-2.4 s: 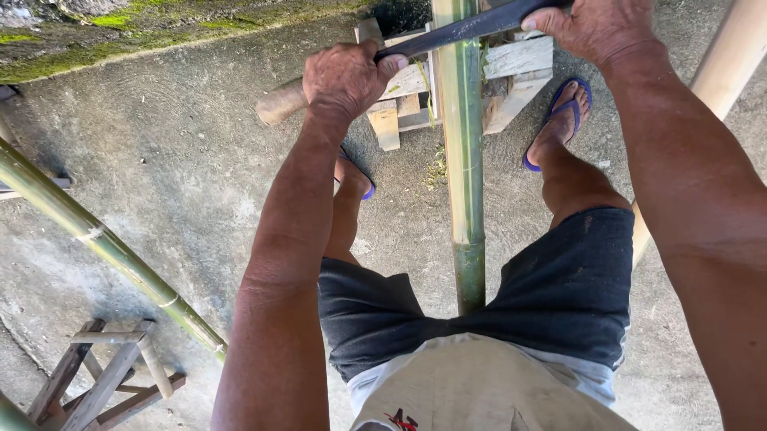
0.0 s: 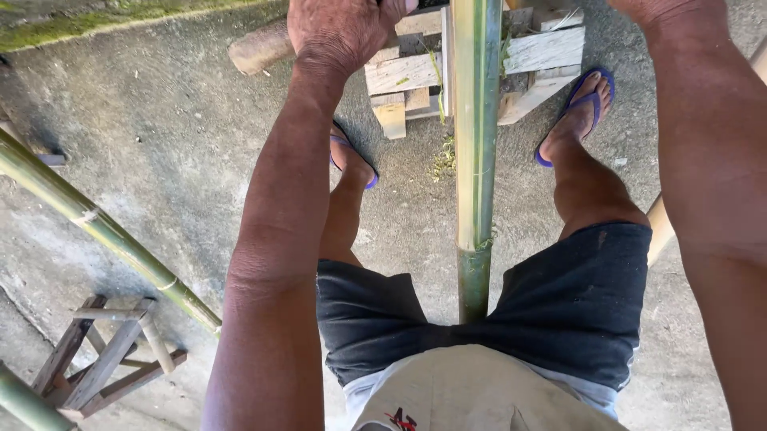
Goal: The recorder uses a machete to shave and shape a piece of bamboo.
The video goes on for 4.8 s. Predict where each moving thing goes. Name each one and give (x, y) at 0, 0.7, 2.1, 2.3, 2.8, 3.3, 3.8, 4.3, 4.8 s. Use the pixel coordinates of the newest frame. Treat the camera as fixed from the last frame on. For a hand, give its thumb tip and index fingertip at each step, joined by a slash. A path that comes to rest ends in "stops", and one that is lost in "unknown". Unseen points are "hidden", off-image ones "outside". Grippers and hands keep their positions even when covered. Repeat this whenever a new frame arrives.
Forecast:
machete with wooden handle: (270, 46) (446, 94) (434, 240) (423, 110) outside outside (421, 44) (422, 129) (422, 243)
left hand: outside (421, 117)/(384, 112) (405, 263)/(375, 258) (377, 132)/(343, 134) outside (384, 14)/(355, 21) (383, 72)/(355, 75) (382, 155)/(356, 154) (387, 254)/(363, 244)

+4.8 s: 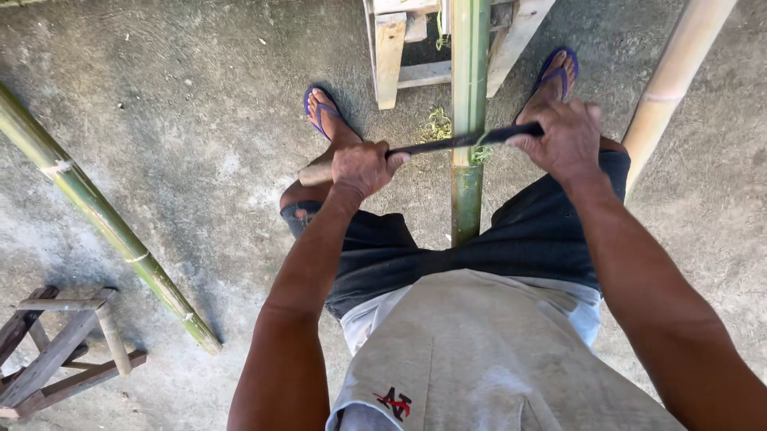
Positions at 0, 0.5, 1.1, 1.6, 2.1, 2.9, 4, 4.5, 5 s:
machete with wooden handle: (441, 145) (443, 69) outside (434, 14) outside (434, 67) (439, 78) (442, 116) (442, 121)
left hand: (410, 151)/(382, 155) (408, 77)/(374, 88) unknown
right hand: (506, 142)/(534, 129) (514, 71)/(536, 62) outside (515, 8)/(553, 4) outside (513, 66)/(542, 40) (509, 79)/(537, 63) (508, 129)/(533, 106) (511, 124)/(537, 106)

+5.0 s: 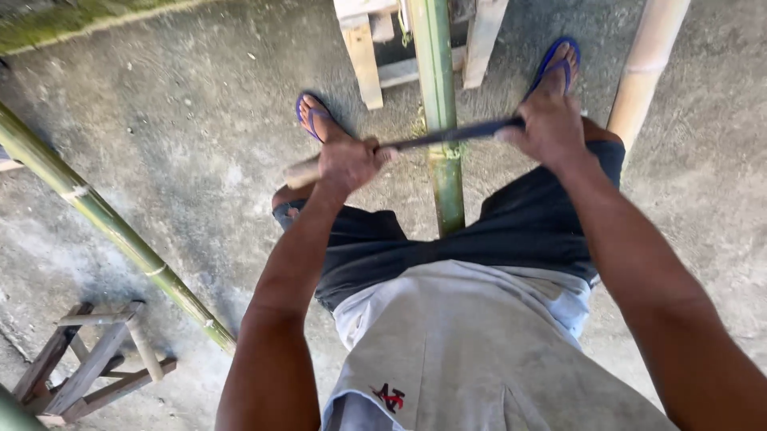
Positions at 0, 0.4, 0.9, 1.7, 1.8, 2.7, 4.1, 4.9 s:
machete with wooden handle: (428, 140) (427, 146) (427, 129) (428, 143) (428, 140) (432, 100) (436, 134) (442, 130)
left hand: (395, 155)/(371, 154) (398, 156)/(374, 160) (396, 152)/(371, 156) (400, 156)/(378, 157) (401, 153)/(377, 157) (407, 144)/(390, 153) (413, 155)/(396, 162) (416, 162)/(401, 169)
right hand: (495, 138)/(520, 118) (498, 138)/(518, 119) (501, 123)/(519, 100) (512, 143)/(523, 124) (512, 126)/(524, 109) (595, 123)/(626, 101) (637, 126)/(646, 121) (635, 128)/(646, 124)

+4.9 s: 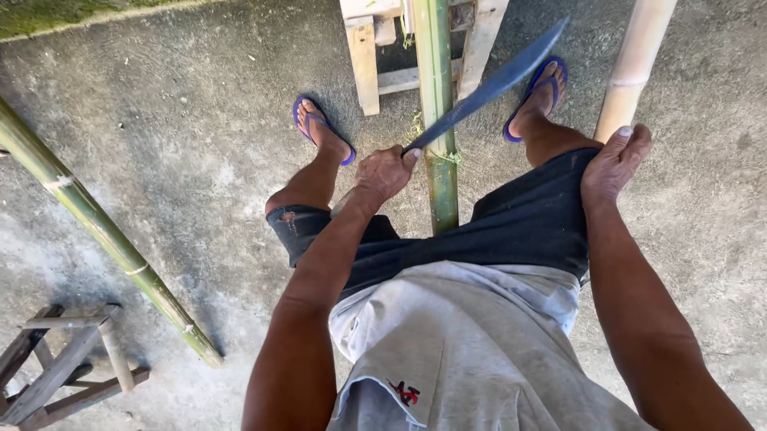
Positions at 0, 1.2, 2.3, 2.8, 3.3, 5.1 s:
machete with wooden handle: (443, 125) (414, 140) outside outside outside outside
left hand: (418, 155)/(402, 163) (386, 146)/(367, 151) outside outside outside outside
right hand: (628, 127)/(637, 124) (494, 127)/(504, 106) unknown

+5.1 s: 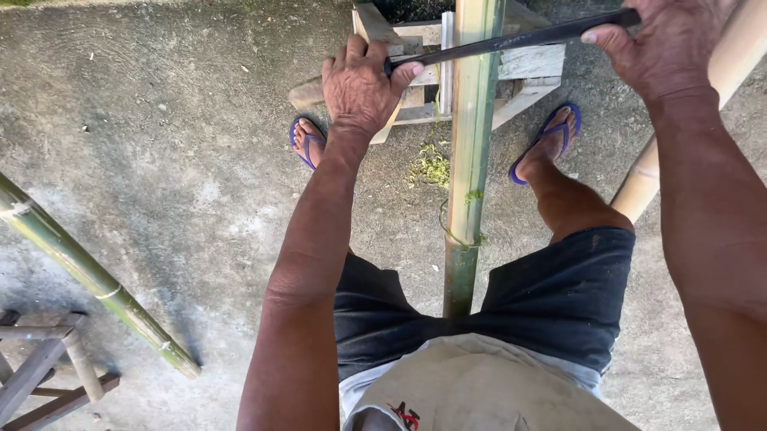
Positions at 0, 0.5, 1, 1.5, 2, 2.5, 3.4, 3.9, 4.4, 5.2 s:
machete with wooden handle: (473, 49) (411, 15) (424, 60) (426, 134) (418, 235) (430, 91) (445, 174) (447, 253) (447, 247) (453, 248)
left hand: (425, 72)/(383, 58) (365, 43)/(331, 58) (374, 89)/(341, 100) (375, 160)/(344, 167) (374, 243)/(349, 236) (384, 126)/(360, 130) (400, 193)/(370, 189) (405, 261)/(378, 251) (406, 258)/(379, 247) (413, 258)/(382, 252)
right hand: (598, 53)/(632, 20) outside unknown

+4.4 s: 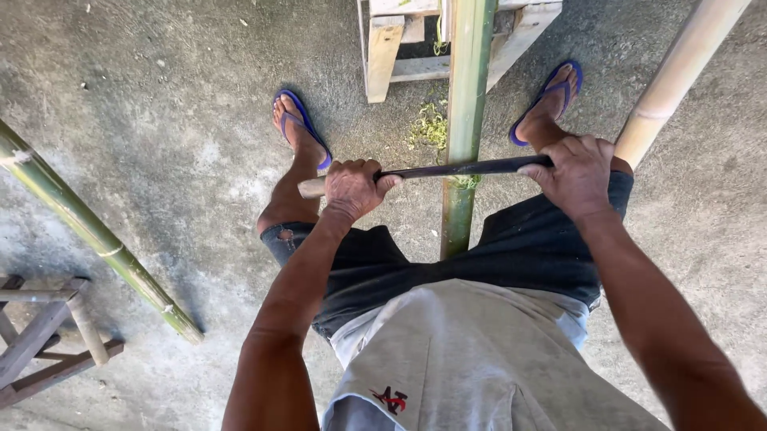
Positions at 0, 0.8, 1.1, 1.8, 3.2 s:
machete with wooden handle: (441, 170) (447, 173) (448, 161) (457, 144) (470, 140)
left hand: (401, 178)/(375, 174) (408, 178)/(378, 178) (410, 163)/(376, 170) (423, 158)/(389, 158) (416, 162)/(396, 168)
right hand: (519, 167)/(548, 157) (526, 173)/(549, 156) (529, 149)/(556, 139) (551, 139)/(571, 129) (555, 158)/(569, 146)

